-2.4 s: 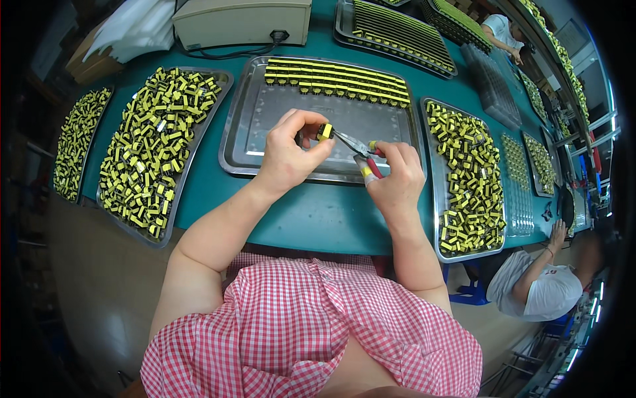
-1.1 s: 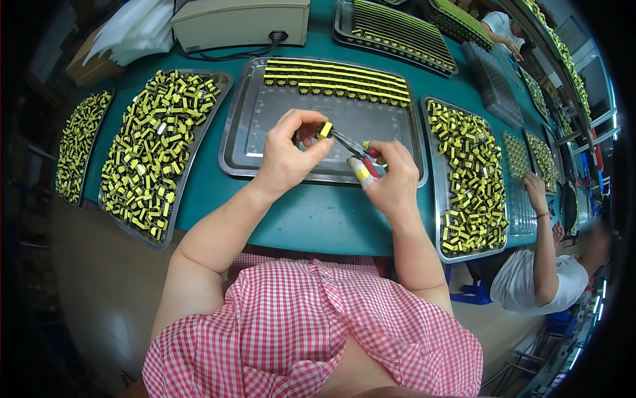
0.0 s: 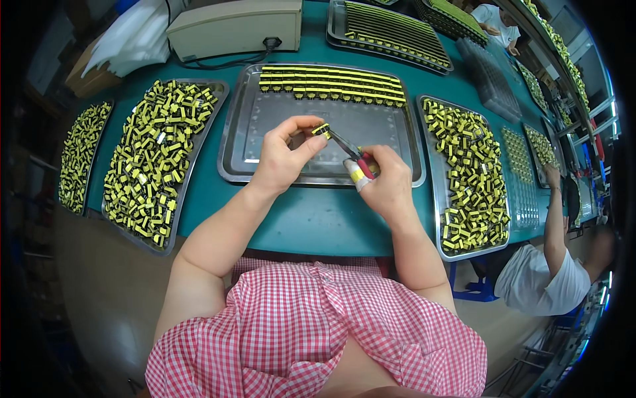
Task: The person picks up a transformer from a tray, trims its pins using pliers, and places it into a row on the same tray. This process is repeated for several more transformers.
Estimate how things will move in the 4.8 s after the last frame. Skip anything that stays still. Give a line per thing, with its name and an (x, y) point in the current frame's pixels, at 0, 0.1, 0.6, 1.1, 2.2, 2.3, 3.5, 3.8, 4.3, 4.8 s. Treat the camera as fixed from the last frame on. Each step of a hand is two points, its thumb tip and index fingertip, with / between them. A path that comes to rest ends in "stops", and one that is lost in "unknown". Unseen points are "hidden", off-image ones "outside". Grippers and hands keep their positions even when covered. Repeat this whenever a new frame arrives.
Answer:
red-handled needle-nose pliers: (355, 155) (355, 156) (369, 144) (372, 144) (335, 192) (335, 192) (328, 207) (326, 201) (339, 186) (364, 139)
yellow and black transformer: (322, 131) (322, 132) (342, 146) (346, 154) (308, 171) (307, 171) (306, 179) (306, 177) (326, 168) (352, 149)
small brown pin gauge board: (296, 141) (296, 141) (308, 151) (314, 158) (315, 173) (314, 173) (315, 180) (315, 177) (307, 168) (315, 154)
left hand: (323, 139)/(321, 124) (323, 139)/(321, 125) (332, 155)/(336, 131) (340, 165)/(344, 139) (310, 127)/(339, 126) (311, 128)/(339, 127) (307, 130)/(355, 138) (310, 131)/(353, 137) (308, 123)/(328, 130) (338, 161)/(343, 138)
right hand: (352, 165)/(365, 152) (352, 165)/(364, 152) (363, 149)/(342, 151) (371, 146)/(341, 151) (342, 187)/(341, 169) (342, 187)/(341, 169) (337, 197)/(335, 179) (334, 196)/(332, 176) (342, 183)/(346, 163) (356, 150)/(342, 138)

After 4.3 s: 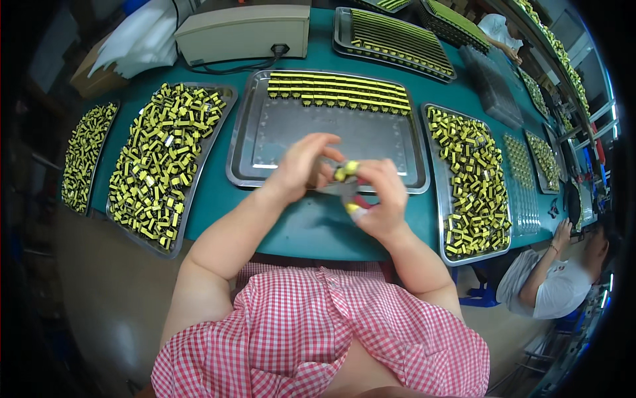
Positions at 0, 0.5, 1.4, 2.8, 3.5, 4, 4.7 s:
red-handled needle-nose pliers: (347, 192) (371, 146) (383, 129) (381, 169) (402, 183) (394, 147) (373, 145)
yellow and black transformer: (341, 174) (349, 155) (285, 103) hidden hidden (297, 99) (297, 99)
yellow and black transformer: hidden hidden hidden hidden (438, 219) (409, 197) (349, 156)
small brown pin gauge board: (315, 173) (323, 160) hidden hidden hidden hidden (317, 158)
left hand: (318, 130)/(336, 137) (346, 167)/(351, 145) (281, 108)/(275, 96) (366, 152)/(371, 144) (432, 217)/(440, 215) (351, 114)/(354, 112) (342, 161)/(344, 142)
right hand: (350, 188)/(355, 170) (364, 157)/(351, 145) (366, 137)/(366, 132) (374, 160)/(404, 147) (395, 180)/(431, 164) (389, 150)/(420, 135) (365, 155)/(352, 147)

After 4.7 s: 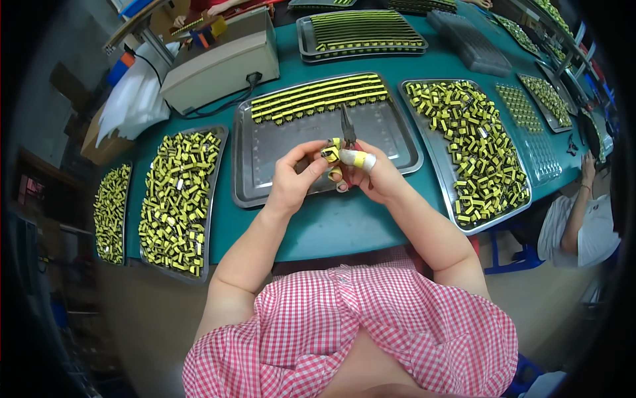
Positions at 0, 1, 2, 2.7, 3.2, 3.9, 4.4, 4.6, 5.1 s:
red-handled needle-nose pliers: (350, 138) (354, 151) (350, 151) stops
yellow and black transformer: (331, 155) (311, 144) hidden (310, 146) stops
small brown pin gauge board: (303, 165) (290, 160) hidden (287, 161) stops
left hand: (325, 161)/(325, 144) (317, 153)/(309, 139) unknown
right hand: (344, 150)/(333, 146) (348, 157)/(360, 140) (352, 159)/(361, 141) (357, 160)/(363, 143) (355, 158)/(362, 144) (347, 162)/(358, 144) stops

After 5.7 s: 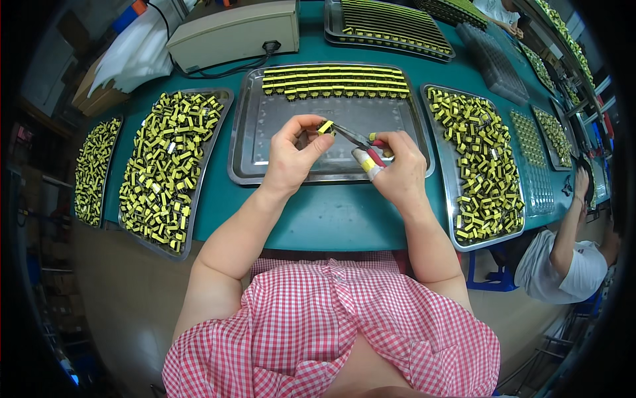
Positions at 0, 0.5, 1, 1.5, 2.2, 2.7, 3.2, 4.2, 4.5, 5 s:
red-handled needle-nose pliers: (363, 143) (366, 145) (361, 146) (362, 145) (375, 135) (356, 173) (345, 188) (336, 197) (334, 197) (367, 164)
yellow and black transformer: (326, 127) (328, 130) (325, 127) (327, 128) (349, 148) (343, 159) (330, 169) (327, 177) (326, 178) (351, 150)
small brown pin gauge board: (302, 140) (303, 142) (302, 140) (303, 141) (322, 152) (315, 158) (320, 166) (324, 174) (324, 176) (308, 152)
left hand: (333, 138)/(326, 123) (336, 142)/(326, 124) (332, 137)/(325, 122) (326, 133)/(329, 123) (346, 155)/(350, 135) (300, 115)/(329, 120) (306, 120)/(340, 119) (311, 127)/(357, 132) (318, 130)/(358, 134) (316, 117)/(326, 112)
right hand: (362, 154)/(377, 139) (368, 153)/(381, 141) (358, 152)/(372, 142) (359, 155)/(373, 146) (365, 142)/(346, 146) (351, 173)/(355, 149) (350, 178)/(346, 158) (347, 186)/(341, 167) (346, 187)/(340, 169) (356, 163)/(363, 137)

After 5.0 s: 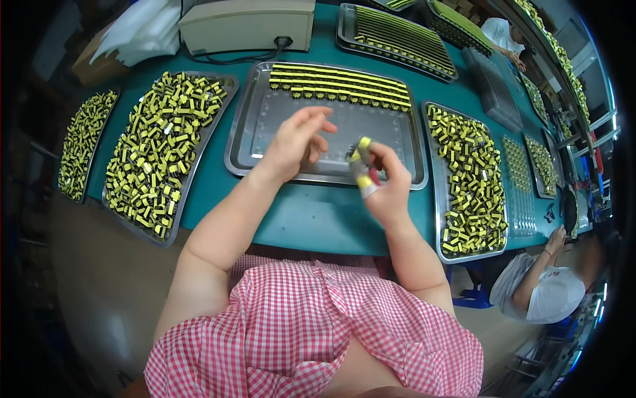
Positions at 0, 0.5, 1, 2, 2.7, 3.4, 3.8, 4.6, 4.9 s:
red-handled needle-nose pliers: (366, 170) (376, 139) (379, 129) (381, 128) (379, 129) (453, 209) (452, 219) (373, 133) (370, 143)
yellow and black transformer: (354, 154) (339, 135) (287, 101) (279, 90) (285, 92) stops
yellow and black transformer: hidden hidden hidden hidden hidden hidden (453, 230) (353, 140) (350, 145)
small brown pin gauge board: (307, 152) (313, 140) hidden hidden (322, 144) (331, 161) (334, 161) (322, 144) (322, 149)
left hand: (320, 118)/(330, 115) (335, 143)/(336, 129) (287, 104)/(279, 96) (274, 94)/(277, 85) (332, 143)/(331, 139) (343, 160)/(343, 157) (346, 161)/(346, 156) (342, 144)/(345, 138) (343, 148)/(345, 143)
right hand: (354, 168)/(365, 144) (363, 144)/(355, 136) (363, 135)/(364, 129) (366, 137)/(368, 128) (370, 133)/(380, 124) (457, 221)/(461, 212) (457, 228)/(459, 219) (355, 147)/(365, 119) (352, 152)/(360, 128)

